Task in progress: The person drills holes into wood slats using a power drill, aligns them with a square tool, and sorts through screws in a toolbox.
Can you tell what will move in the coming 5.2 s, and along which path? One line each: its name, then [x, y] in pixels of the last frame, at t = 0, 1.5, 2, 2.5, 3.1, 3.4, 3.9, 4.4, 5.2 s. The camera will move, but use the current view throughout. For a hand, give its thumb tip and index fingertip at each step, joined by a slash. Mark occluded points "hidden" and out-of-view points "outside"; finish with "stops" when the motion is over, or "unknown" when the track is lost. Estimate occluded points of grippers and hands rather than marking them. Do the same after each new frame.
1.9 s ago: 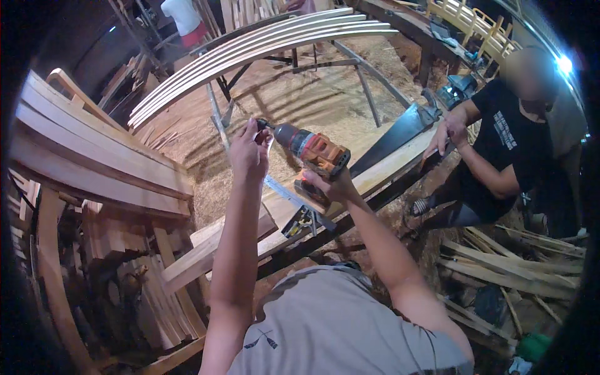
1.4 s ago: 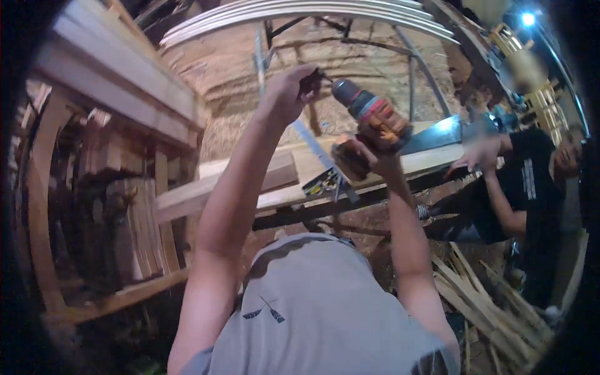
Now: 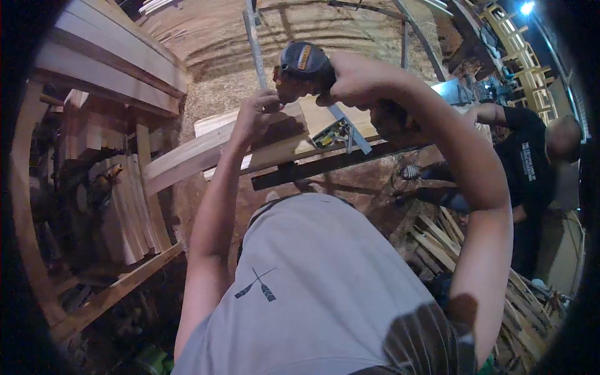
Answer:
orange and black cordless drill: [302, 71] [290, 67] [271, 71] [272, 69] [270, 66] [273, 65] [266, 67] [265, 69] [270, 72]
left hand: [282, 109]/[283, 102] [293, 132]/[274, 107] [293, 138]/[272, 108] [287, 138]/[272, 115] [283, 134]/[286, 119] [288, 132]/[287, 117] [270, 109]/[272, 104] [273, 109]/[273, 106] [268, 111]/[272, 110]
right hand: [324, 100]/[327, 91] [331, 85]/[328, 82] [308, 91]/[314, 91] [310, 90]/[315, 91] [311, 86]/[314, 86] [315, 88]/[317, 88] [300, 88]/[307, 87] [303, 89]/[305, 90] [308, 91]/[307, 90]

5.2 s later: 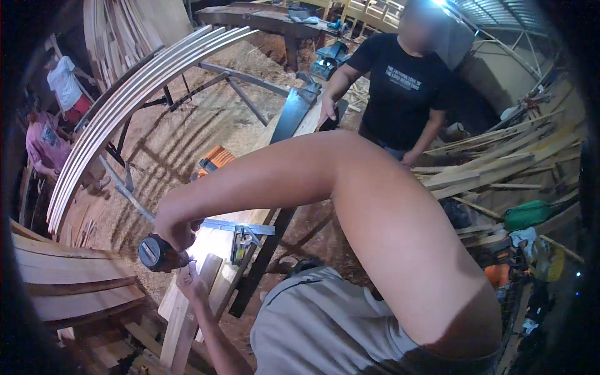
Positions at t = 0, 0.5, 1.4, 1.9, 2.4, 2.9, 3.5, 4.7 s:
orange and black cordless drill: [160, 254] [159, 256] [182, 258] [210, 231] [228, 236] [251, 244] [254, 263] [167, 247]
left hand: [190, 264]/[192, 260] [191, 264]/[192, 260] [196, 271]/[197, 262] [201, 265]/[200, 257] [208, 269]/[207, 264] [210, 268]/[207, 266] [199, 273]/[204, 270] [195, 264]/[191, 253]
right hand: [191, 243]/[191, 241] [191, 243]/[194, 238] [203, 241]/[206, 238] [235, 234]/[228, 233] [251, 255]/[250, 239] [266, 265]/[264, 251] [268, 279]/[260, 264] [200, 241]/[193, 236]

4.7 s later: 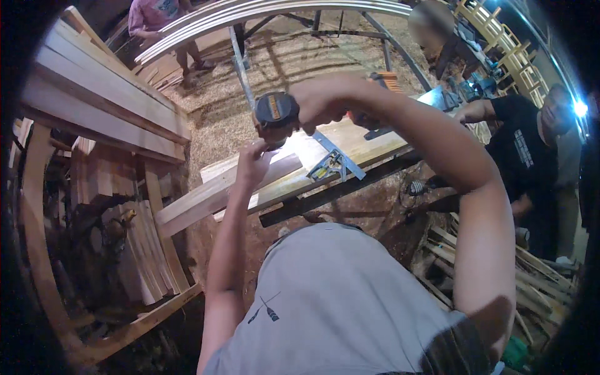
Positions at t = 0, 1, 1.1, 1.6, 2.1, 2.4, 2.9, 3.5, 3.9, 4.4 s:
orange and black cordless drill: [276, 115] [258, 113] [267, 113] [258, 122] [257, 124] [262, 119] [275, 132] [350, 100] [395, 86] [393, 92]
short thick wooden piece: [223, 190] [223, 190] [223, 190] [223, 190] [223, 190] [223, 190] [223, 190] [230, 186] [232, 183] [232, 181]
left hand: [273, 154]/[278, 143] [266, 154]/[265, 147] [268, 154]/[266, 149] [271, 151]/[270, 149] [268, 150]/[268, 148] [268, 156]/[270, 150] [277, 154]/[278, 150] [282, 150]/[280, 148] [290, 174]/[277, 150] [291, 177]/[275, 153]
right hand: [311, 132]/[307, 125] [277, 124]/[281, 125] [282, 126]/[285, 126] [292, 134]/[291, 133] [298, 133]/[297, 133] [290, 135]/[297, 133] [317, 126]/[312, 129] [363, 142]/[357, 128] [377, 110]/[380, 98] [366, 108]/[363, 109]

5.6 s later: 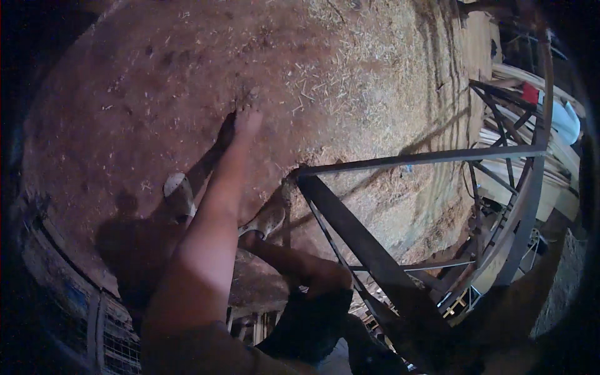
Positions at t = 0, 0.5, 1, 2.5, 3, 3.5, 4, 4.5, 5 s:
orange and black cordless drill: hidden [470, 373] [489, 363] [515, 367] hidden hidden hidden hidden hidden
left hand: [259, 115]/[260, 110] [248, 213]/[247, 206] outside [506, 339]/[508, 337] [502, 352]/[513, 334] [490, 368]/[523, 331] [491, 368]/[522, 335] stops
right hand: [490, 323]/[488, 318] [485, 350]/[482, 343] [485, 361]/[487, 359] unknown

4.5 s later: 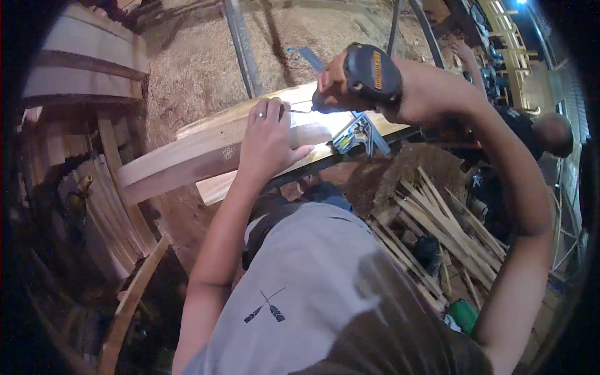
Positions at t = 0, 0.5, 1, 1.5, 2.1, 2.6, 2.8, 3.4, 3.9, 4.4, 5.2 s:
orange and black cordless drill: [356, 80] [363, 80] [363, 83] [355, 87] [359, 69] [343, 85] [353, 82] [350, 79] [316, 85] [339, 82] [393, 181]
short thick wooden piece: [219, 150] [219, 146] [221, 147] [222, 143] [223, 146] [223, 150] [225, 149] [228, 147] [248, 156] [267, 156] [303, 151]
left hand: [307, 147]/[286, 106] [306, 148]/[289, 107] [307, 148]/[289, 106] [307, 148]/[287, 107] [306, 146]/[290, 106] [306, 145]/[287, 105] [308, 145]/[289, 105] [303, 143]/[283, 103] [289, 110]/[289, 99] [291, 110]/[292, 102] [272, 99]/[266, 96]
right hand: [389, 113]/[371, 94] [395, 108]/[375, 91] [394, 106]/[379, 86] [392, 107]/[376, 84] [391, 111]/[382, 98] [389, 110]/[369, 96] [391, 109]/[369, 94] [372, 116]/[356, 98] [358, 117]/[360, 115] [364, 124]/[369, 124] [382, 190]/[389, 175]

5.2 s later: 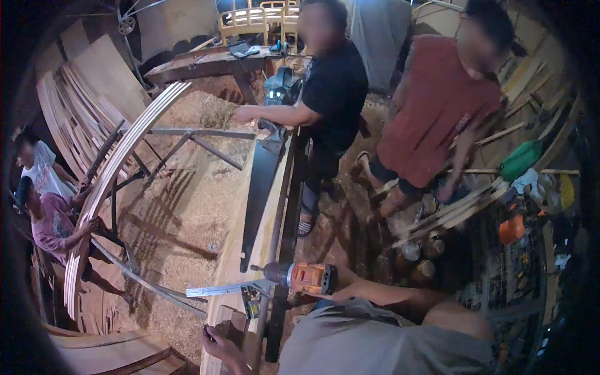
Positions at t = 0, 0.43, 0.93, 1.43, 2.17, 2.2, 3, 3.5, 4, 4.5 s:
orange and black cordless drill: [307, 277] [320, 271] [359, 209] [347, 215] [339, 224] [337, 226] [313, 294] [313, 295] [317, 295] [324, 292]
short thick wooden piece: [219, 354] [221, 345] [203, 366] [221, 361] [232, 344] stops
small dark screw: hidden hidden hidden hidden hidden hidden [232, 295] [243, 301] [250, 295] [246, 303]
left hand: [210, 326]/[208, 325] [224, 325]/[216, 325] [210, 340]/[203, 339] [219, 333]/[212, 333] [224, 316]/[215, 311] [227, 314]/[219, 307] [228, 297]/[234, 293] [231, 298]/[239, 294] [239, 292]/[246, 289] [252, 304]/[249, 302]
right hand: [308, 292]/[300, 280] [317, 289]/[316, 272] [341, 229]/[344, 233] [339, 236]/[341, 231] [333, 238]/[339, 234] [331, 240]/[338, 234] [322, 301]/[301, 282] [323, 304]/[301, 285] [325, 304]/[304, 283] [333, 304]/[308, 283]

